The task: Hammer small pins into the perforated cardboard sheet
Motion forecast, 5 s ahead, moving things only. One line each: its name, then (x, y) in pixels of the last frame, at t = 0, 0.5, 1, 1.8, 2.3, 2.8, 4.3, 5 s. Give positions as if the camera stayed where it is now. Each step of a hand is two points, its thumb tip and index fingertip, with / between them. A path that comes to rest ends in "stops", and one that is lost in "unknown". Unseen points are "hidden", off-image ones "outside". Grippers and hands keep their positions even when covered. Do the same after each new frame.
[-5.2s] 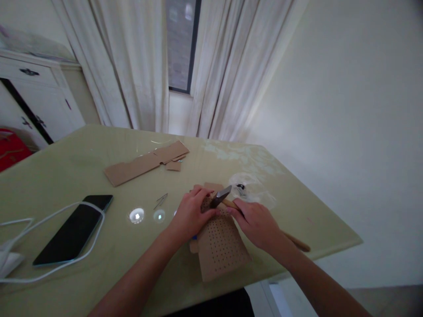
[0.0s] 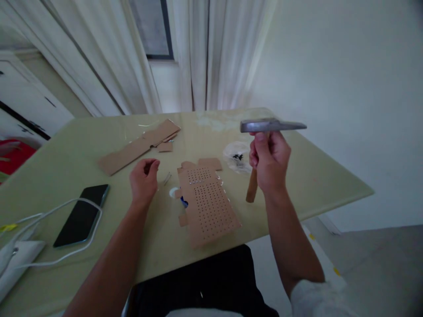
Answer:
wooden-handled hammer: (266, 129) (284, 146) (293, 150) (294, 148) (295, 147) (294, 145) (227, 159) (227, 156)
small metal pin: hidden (163, 157) (208, 174) (208, 176) (206, 174) (206, 177) (212, 175) (212, 175)
left hand: (158, 161)/(158, 162) (167, 163)/(167, 158) (207, 170)/(208, 173) (204, 173)/(210, 177) (203, 172)/(208, 177) (204, 172)/(210, 178) (210, 177)/(210, 179) (211, 177)/(211, 179)
right hand: (259, 130)/(254, 136) (275, 150)/(270, 164) (281, 154)/(274, 162) (284, 150)/(277, 157) (285, 150)/(279, 158) (281, 150)/(278, 161) (224, 166)/(222, 165) (222, 166)/(221, 163)

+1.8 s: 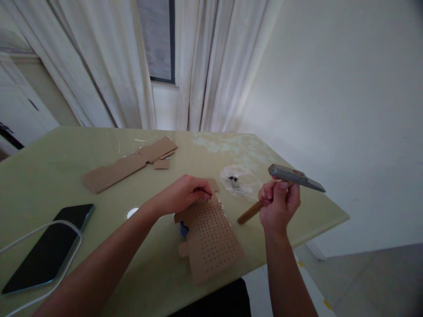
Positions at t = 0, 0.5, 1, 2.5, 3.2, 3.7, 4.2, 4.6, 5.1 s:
wooden-handled hammer: (290, 178) (290, 177) (289, 176) (227, 183) (228, 180) (227, 181) (225, 182) stops
left hand: (205, 196)/(211, 200) (204, 195)/(209, 200) (205, 195)/(210, 201) (210, 200)/(209, 202) (211, 200)/(211, 202) (210, 201)/(211, 201) stops
right hand: (281, 179)/(275, 185) (283, 180)/(276, 185) (279, 179)/(276, 188) (226, 190)/(222, 188) (224, 190)/(221, 187) (223, 190)/(220, 186) (223, 191)/(220, 188) (222, 192)/(219, 188) (223, 195)/(219, 192)

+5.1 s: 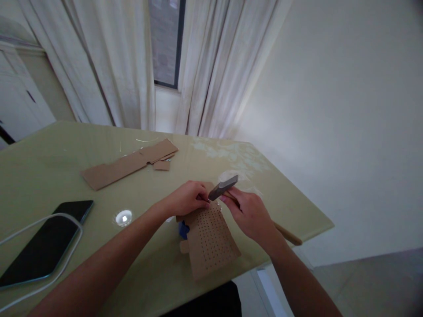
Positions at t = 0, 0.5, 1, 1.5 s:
wooden-handled hammer: (224, 188) (220, 192) (225, 185) (254, 220)
left hand: (208, 206)/(207, 208) (207, 207)/(206, 208) (209, 219)/(212, 203) (211, 199)/(212, 192)
right hand: (222, 198)/(218, 194) (221, 200)/(219, 199) (221, 195)/(218, 192) (249, 225)/(242, 225)

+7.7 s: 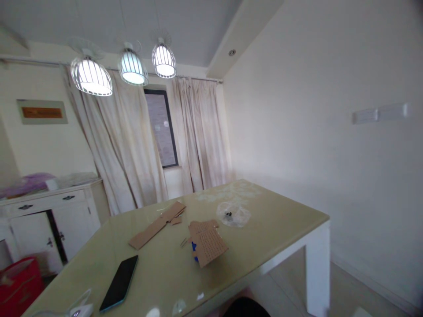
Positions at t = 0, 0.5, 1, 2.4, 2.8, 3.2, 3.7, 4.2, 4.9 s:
wooden-handled hammer: hidden (260, 142) (223, 190) (227, 191) (226, 190) (230, 190) stops
small metal pin: hidden hidden (182, 233) hidden (176, 228) (185, 223) (188, 224) (185, 225) (196, 213)

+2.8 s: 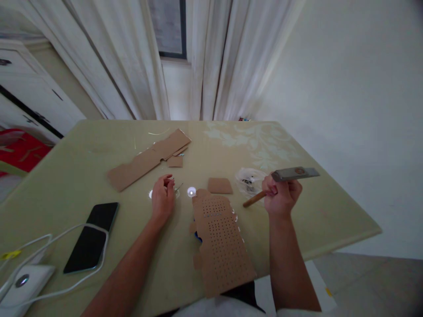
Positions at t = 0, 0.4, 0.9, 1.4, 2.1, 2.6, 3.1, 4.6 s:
wooden-handled hammer: (291, 175) (300, 179) (289, 176) (294, 182) (292, 182) (292, 181) (293, 182) (245, 195)
small metal pin: (174, 184) (189, 207) (194, 212) (188, 210) (216, 208) (221, 210) stops
left hand: (172, 180)/(172, 178) (186, 208)/(188, 211) (192, 213)/(193, 214) (192, 207)/(190, 210) (208, 205)/(209, 206) (215, 207)/(217, 210) (214, 208)/(216, 209) (216, 211)/(222, 213)
right hand: (274, 175)/(278, 191) (282, 176)/(284, 193) (275, 177)/(278, 191) (278, 180)/(278, 195) (277, 181)/(277, 194) (278, 181)/(278, 193) (278, 180)/(278, 193) (240, 205)/(242, 207)

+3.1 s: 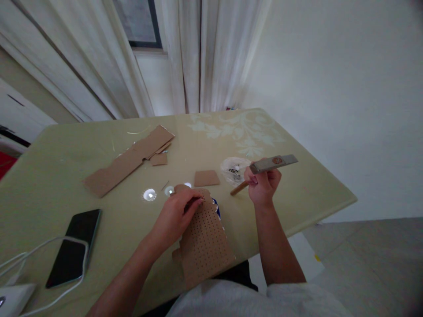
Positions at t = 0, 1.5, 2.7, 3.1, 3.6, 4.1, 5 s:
wooden-handled hammer: (270, 165) (228, 184) (228, 187) (220, 193) (228, 190) (224, 192) (230, 188)
left hand: (200, 200)/(202, 201) (202, 203)/(209, 204) (204, 204)/(209, 205) stops
right hand: (255, 165)/(258, 177) (224, 194)/(226, 195) (225, 198)/(229, 200) (223, 201)/(227, 203) (225, 199)/(228, 202) (224, 202)/(228, 205) (225, 198)/(228, 201)

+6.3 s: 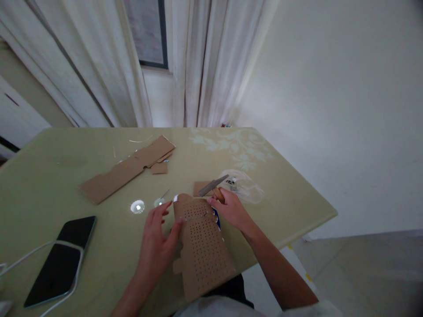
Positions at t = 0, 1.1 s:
wooden-handled hammer: (214, 186) (226, 200)
left hand: (179, 217)/(172, 203) (189, 215)/(186, 211)
right hand: (210, 199)/(215, 203) (227, 208)/(228, 210)

